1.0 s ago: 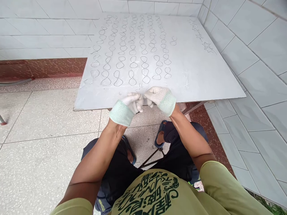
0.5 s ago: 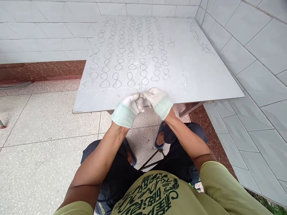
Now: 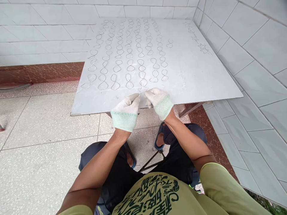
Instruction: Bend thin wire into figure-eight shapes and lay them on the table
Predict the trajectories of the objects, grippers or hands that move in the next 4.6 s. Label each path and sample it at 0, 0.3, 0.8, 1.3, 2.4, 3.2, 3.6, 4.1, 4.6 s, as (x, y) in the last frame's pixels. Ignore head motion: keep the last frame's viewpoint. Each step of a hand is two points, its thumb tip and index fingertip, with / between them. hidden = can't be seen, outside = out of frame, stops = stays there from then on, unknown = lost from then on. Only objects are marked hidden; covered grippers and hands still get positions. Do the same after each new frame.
thin wire bent in a star-like zigzag: (142, 91) (143, 92) (144, 92) (145, 93) (144, 92) (143, 93) (143, 97) (141, 101) (140, 96)
left hand: (140, 99)/(141, 98) (144, 99)/(146, 101) (142, 100)/(143, 96) (145, 102)/(142, 96) (140, 100)/(144, 96) (141, 101)/(144, 104) (142, 103)/(141, 109) (143, 109)/(139, 113) (139, 101)/(137, 109)
right hand: (143, 91)/(147, 100) (142, 91)/(145, 99) (143, 90)/(150, 99) (142, 91)/(150, 98) (142, 92)/(150, 100) (141, 96)/(144, 101) (141, 93)/(143, 98) (139, 100)/(144, 106) (139, 98)/(144, 104)

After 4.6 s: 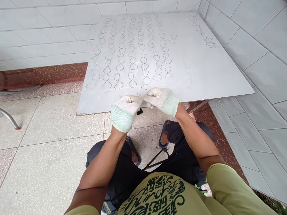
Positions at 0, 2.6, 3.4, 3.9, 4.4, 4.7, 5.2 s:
thin wire bent in a star-like zigzag: (143, 94) (154, 102) (160, 107) (160, 103) (158, 94) (157, 99) (151, 98)
left hand: (143, 100)/(140, 108) (157, 101)/(150, 117) (162, 117)/(160, 119) (164, 114)/(161, 117) (162, 106)/(160, 113) (166, 112)/(160, 118) (153, 104)/(152, 105)
right hand: (142, 97)/(147, 103) (148, 100)/(156, 105) unknown

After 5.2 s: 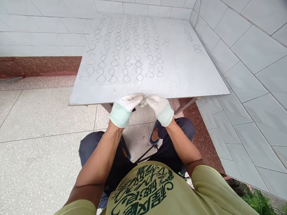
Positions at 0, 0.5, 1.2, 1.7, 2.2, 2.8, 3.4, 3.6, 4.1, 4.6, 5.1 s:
thin wire bent in a star-like zigzag: (143, 91) (137, 94) (136, 95) (136, 98) (138, 101) (136, 96) (139, 96) (140, 96) (141, 99) (141, 97) (137, 93)
left hand: (144, 96)/(143, 98) (137, 98)/(137, 100) (139, 97)/(137, 103) (139, 99)/(136, 106) unknown
right hand: (144, 99)/(142, 105) (137, 101)/(137, 108) (136, 103)/(136, 111) (133, 105)/(134, 113) (134, 107)/(138, 116) (136, 102)/(140, 112) (141, 105)/(145, 113) (142, 105)/(146, 113) (143, 107)/(144, 113) (142, 106)/(142, 112) (140, 106)/(143, 113)

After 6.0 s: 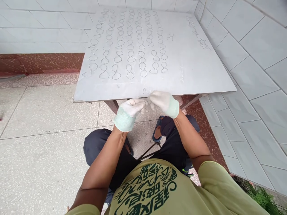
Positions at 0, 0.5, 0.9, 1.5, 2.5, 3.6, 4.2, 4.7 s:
thin wire bent in a star-like zigzag: (146, 96) (147, 99) (147, 100) (151, 98) (148, 100) (147, 104) (143, 107) (147, 101)
left hand: (148, 102)/(142, 111) (150, 105)/(138, 114) (147, 105)/(144, 112) (155, 109)/(149, 115) (145, 110)/(147, 117) (145, 112)/(145, 109) (141, 108)/(142, 117) (147, 110)/(145, 107)
right hand: (145, 95)/(149, 105) (146, 103)/(151, 109) (148, 103)/(153, 109) (150, 101)/(157, 105) (146, 103)/(152, 108) (146, 107)/(151, 110) (143, 107)/(148, 112) (144, 101)/(149, 108)

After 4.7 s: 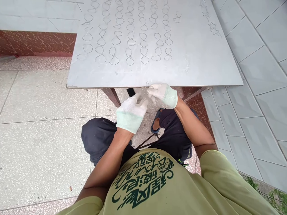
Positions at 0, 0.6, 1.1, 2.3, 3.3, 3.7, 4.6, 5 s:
thin wire bent in a star-like zigzag: (147, 91) (146, 98) (148, 102) (147, 93) (143, 98) (143, 97) (145, 92) (144, 93)
left hand: (146, 100)/(144, 97) (143, 104)/(145, 106) (140, 107)/(143, 108) unknown
right hand: (144, 91)/(149, 98) (143, 97)/(150, 100) unknown

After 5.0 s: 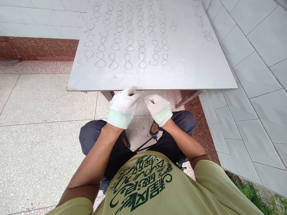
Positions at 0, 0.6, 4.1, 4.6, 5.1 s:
thin wire bent in a star-like zigzag: (141, 96) (140, 96) (188, 61) (184, 62) (183, 65)
left hand: (136, 97)/(139, 100) (136, 97)/(139, 97) (191, 54)/(187, 55) (189, 52)/(183, 58) (187, 57)/(185, 65)
right hand: (144, 98)/(143, 105) (142, 99)/(141, 102) (195, 57)/(191, 67) (193, 60)/(187, 65) (184, 62)/(184, 69)

